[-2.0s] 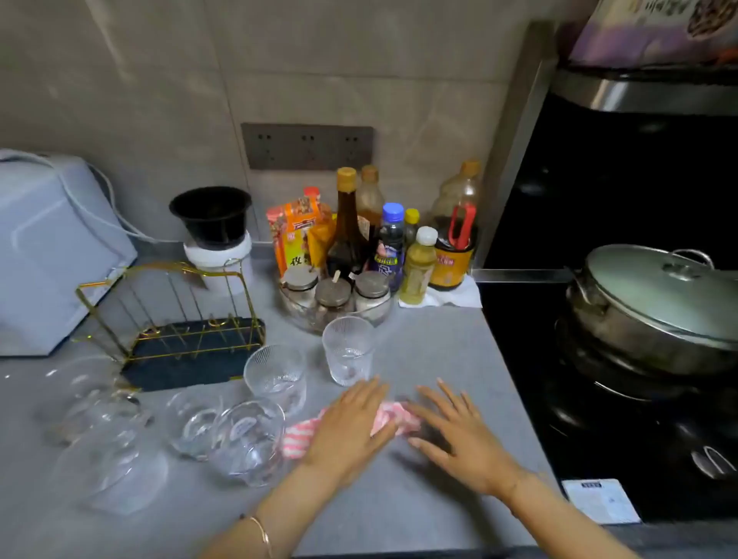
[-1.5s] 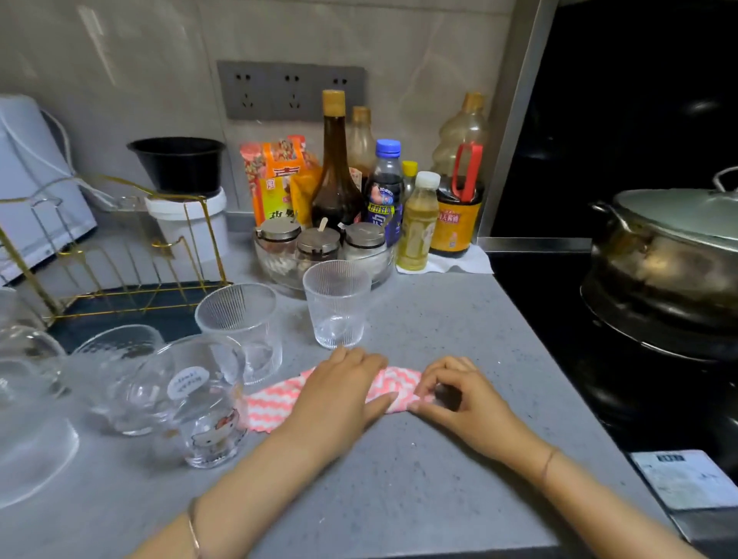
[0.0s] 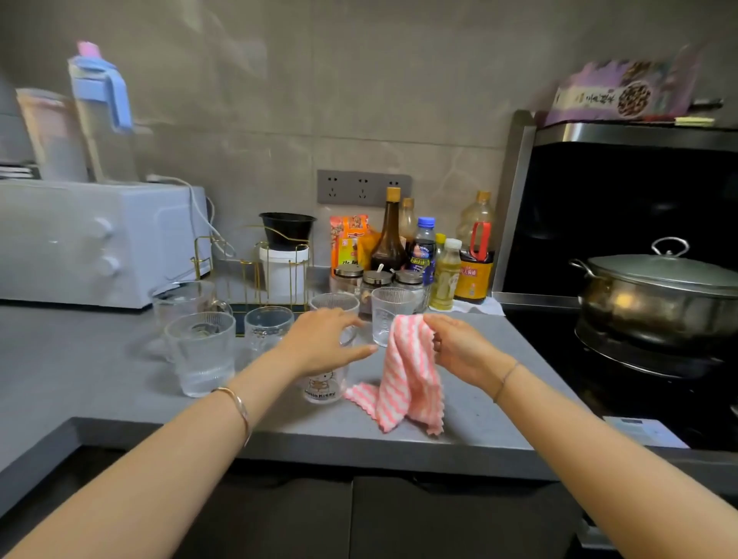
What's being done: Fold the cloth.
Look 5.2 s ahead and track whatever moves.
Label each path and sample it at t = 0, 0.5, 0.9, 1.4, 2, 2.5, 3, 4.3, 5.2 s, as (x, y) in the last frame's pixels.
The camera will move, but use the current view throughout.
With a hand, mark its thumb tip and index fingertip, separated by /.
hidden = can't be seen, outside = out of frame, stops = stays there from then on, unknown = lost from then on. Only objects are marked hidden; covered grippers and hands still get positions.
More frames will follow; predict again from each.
pink and white striped cloth: (406, 378) (432, 347) (440, 332) (472, 349) (478, 387) (465, 384) (471, 388) (464, 392) (482, 398)
left hand: (377, 343)/(365, 321) (372, 321)/(363, 318) (420, 254)/(440, 283) (444, 306)/(443, 320) (445, 389)/(436, 386) (425, 358)/(423, 356) (455, 371)/(449, 358) (447, 445)/(445, 411) (461, 367)/(455, 379)
right hand: (421, 319)/(412, 322) (440, 284)/(434, 294) (466, 252)/(454, 273) (520, 276)/(506, 289) (530, 383)/(521, 389) (502, 358)/(499, 359) (476, 370)/(488, 364) (457, 426)/(453, 425) (511, 382)/(511, 383)

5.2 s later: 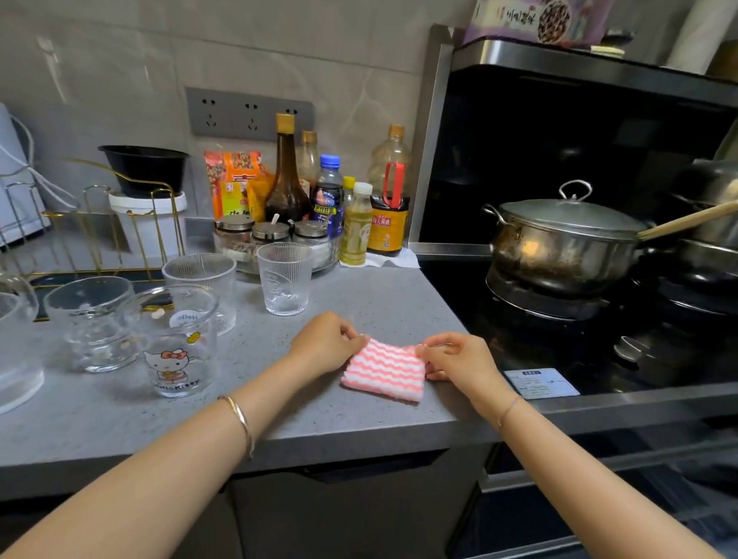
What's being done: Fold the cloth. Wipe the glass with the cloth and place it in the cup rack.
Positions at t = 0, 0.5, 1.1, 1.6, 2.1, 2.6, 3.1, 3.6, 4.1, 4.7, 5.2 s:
pink and white striped cloth: (386, 370) (393, 373) (373, 369) (288, 337) (270, 333) (321, 303) (351, 233) (307, 206) (251, 254) (228, 264) (263, 203)
Hello Kitty drinking glass: (174, 341) (174, 341) (174, 341) (174, 341) (174, 340) (219, 270) (290, 239) (288, 242) (255, 205) (235, 212) (246, 236)
left hand: (366, 335)/(360, 349) (398, 388)/(395, 370) (380, 325)/(380, 335) (245, 278)/(240, 264) (217, 349)/(138, 294) (248, 269)/(235, 244) (284, 208)/(311, 229) (277, 222)/(308, 223) (218, 172)/(270, 207) (203, 176)/(260, 211) (226, 206)/(270, 206)
right hand: (418, 348)/(419, 349) (412, 364)/(405, 364) (380, 343)/(375, 348) (289, 312)/(281, 306) (278, 311)/(269, 317) (342, 277)/(315, 284) (366, 215)/(350, 214) (305, 210)/(296, 174) (241, 277)/(224, 217) (215, 285)/(185, 225) (245, 214)/(260, 162)

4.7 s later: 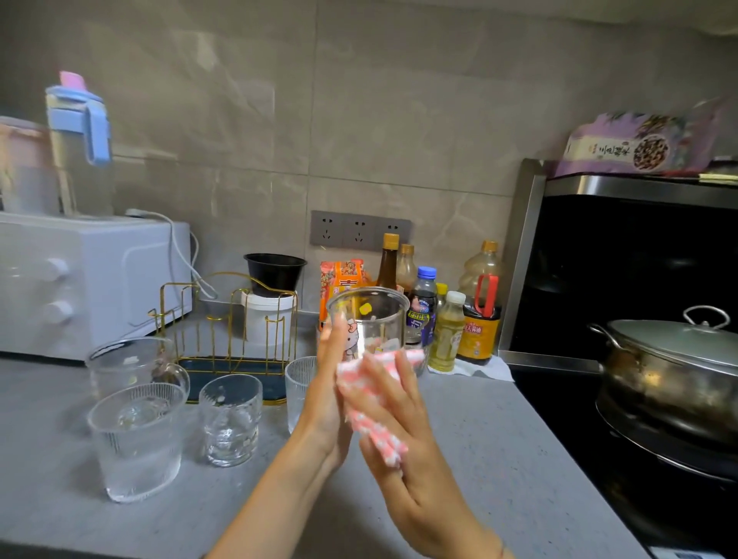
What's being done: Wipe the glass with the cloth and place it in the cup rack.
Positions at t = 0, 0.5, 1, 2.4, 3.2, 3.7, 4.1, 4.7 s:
pink and white striped cloth: (375, 401) (402, 341) (382, 381) (366, 420) (366, 425) (396, 356) (363, 423) (387, 381)
Hello Kitty drinking glass: (369, 340) (378, 364) (377, 355) (367, 358) (364, 358) (375, 381) (360, 356) (373, 377)
left hand: (350, 311)/(382, 332) (365, 336)/(394, 332) (350, 333)/(399, 339) (354, 336)/(402, 350) (345, 332)/(398, 352) (352, 341)/(400, 351) (347, 325)/(395, 354) (350, 337)/(400, 351)
right hand: (361, 419)/(345, 364) (391, 354)/(399, 302) (368, 399)/(354, 339) (354, 440)/(335, 386) (352, 446)/(331, 394) (382, 371)/(378, 319) (349, 437)/(329, 385) (374, 396)/(378, 329)

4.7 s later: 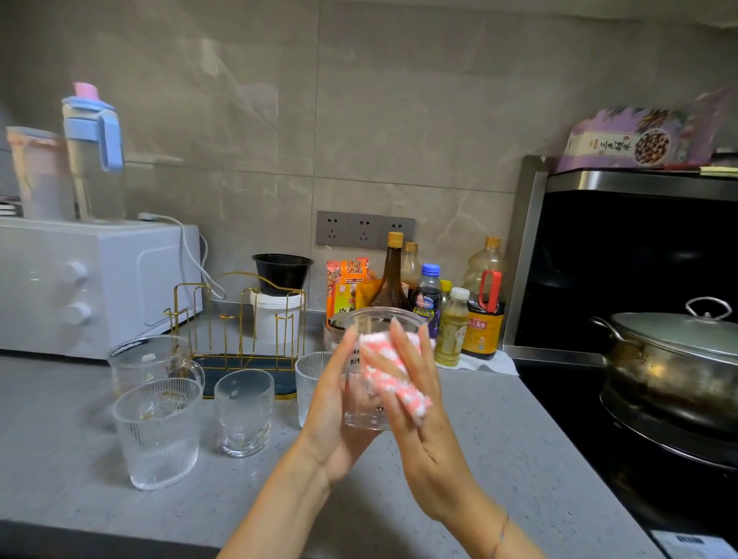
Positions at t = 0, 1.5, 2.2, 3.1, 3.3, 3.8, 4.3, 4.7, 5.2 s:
pink and white striped cloth: (394, 371) (415, 354) (407, 371) (403, 375) (403, 368) (386, 413) (412, 370) (391, 410) (451, 309)
Hello Kitty drinking glass: (382, 369) (391, 382) (391, 377) (389, 381) (389, 386) (386, 359) (389, 375) (398, 364) (380, 388)
left hand: (359, 332)/(407, 345) (370, 340)/(419, 349) (367, 338)/(422, 351) (367, 341)/(424, 355) (366, 340)/(423, 359) (354, 329)/(423, 358) (387, 354)/(422, 355) (388, 357)/(437, 371) (371, 370)/(400, 375)
right hand: (383, 385)/(386, 323) (406, 366)/(404, 310) (403, 382)/(392, 325) (396, 385)/(395, 317) (395, 382)/(399, 312) (374, 423)/(356, 369) (399, 382)/(395, 329) (378, 417)/(366, 362) (450, 280)/(409, 276)

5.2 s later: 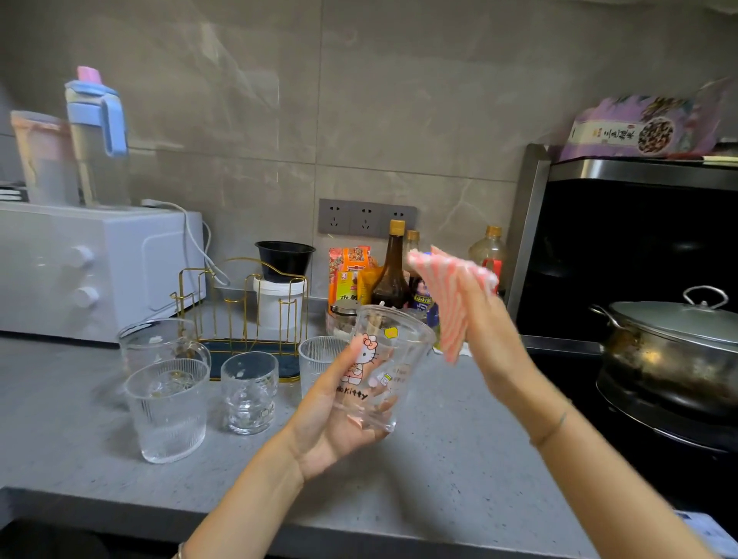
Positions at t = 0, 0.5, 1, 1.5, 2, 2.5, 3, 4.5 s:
pink and white striped cloth: (450, 290) (405, 344) (406, 395) (401, 387) (415, 377) (400, 386) (414, 373) (411, 379)
Hello Kitty drinking glass: (381, 367) (385, 373) (401, 394) (405, 384) (411, 378) (401, 385) (411, 374) (411, 380)
left hand: (372, 348)/(400, 355) (376, 350)/(396, 367) (385, 348)/(415, 392) (353, 332)/(381, 356) (362, 344)/(373, 356) (369, 336)/(387, 368) (389, 345)/(389, 344) (393, 355)/(386, 353)
right hand: (449, 263)/(410, 259) (392, 311)/(391, 340) (408, 408)/(407, 394) (397, 444)/(376, 385) (400, 385)/(389, 359) (381, 419)/(369, 394) (407, 377)/(390, 366) (402, 389)/(385, 366)

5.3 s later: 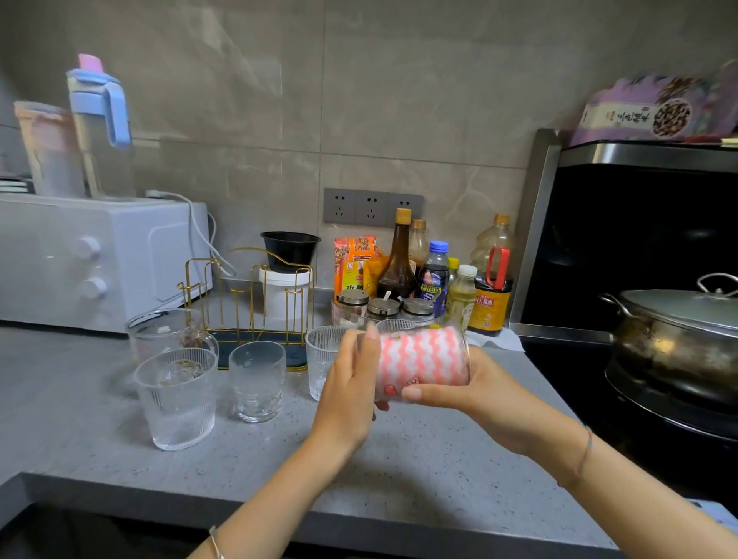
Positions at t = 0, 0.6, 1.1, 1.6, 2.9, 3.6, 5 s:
left hand: (379, 323)/(388, 347) (376, 312)/(391, 320) (399, 336)/(395, 330) (375, 309)/(401, 325) (394, 323)/(395, 335) (373, 308)/(401, 334) (411, 344)/(403, 315)
right hand: (401, 396)/(398, 358) (405, 369)/(401, 349) (414, 365)/(391, 344) (408, 370)/(405, 345) (407, 385)/(388, 351) (401, 366)/(398, 337) (438, 383)/(408, 345)

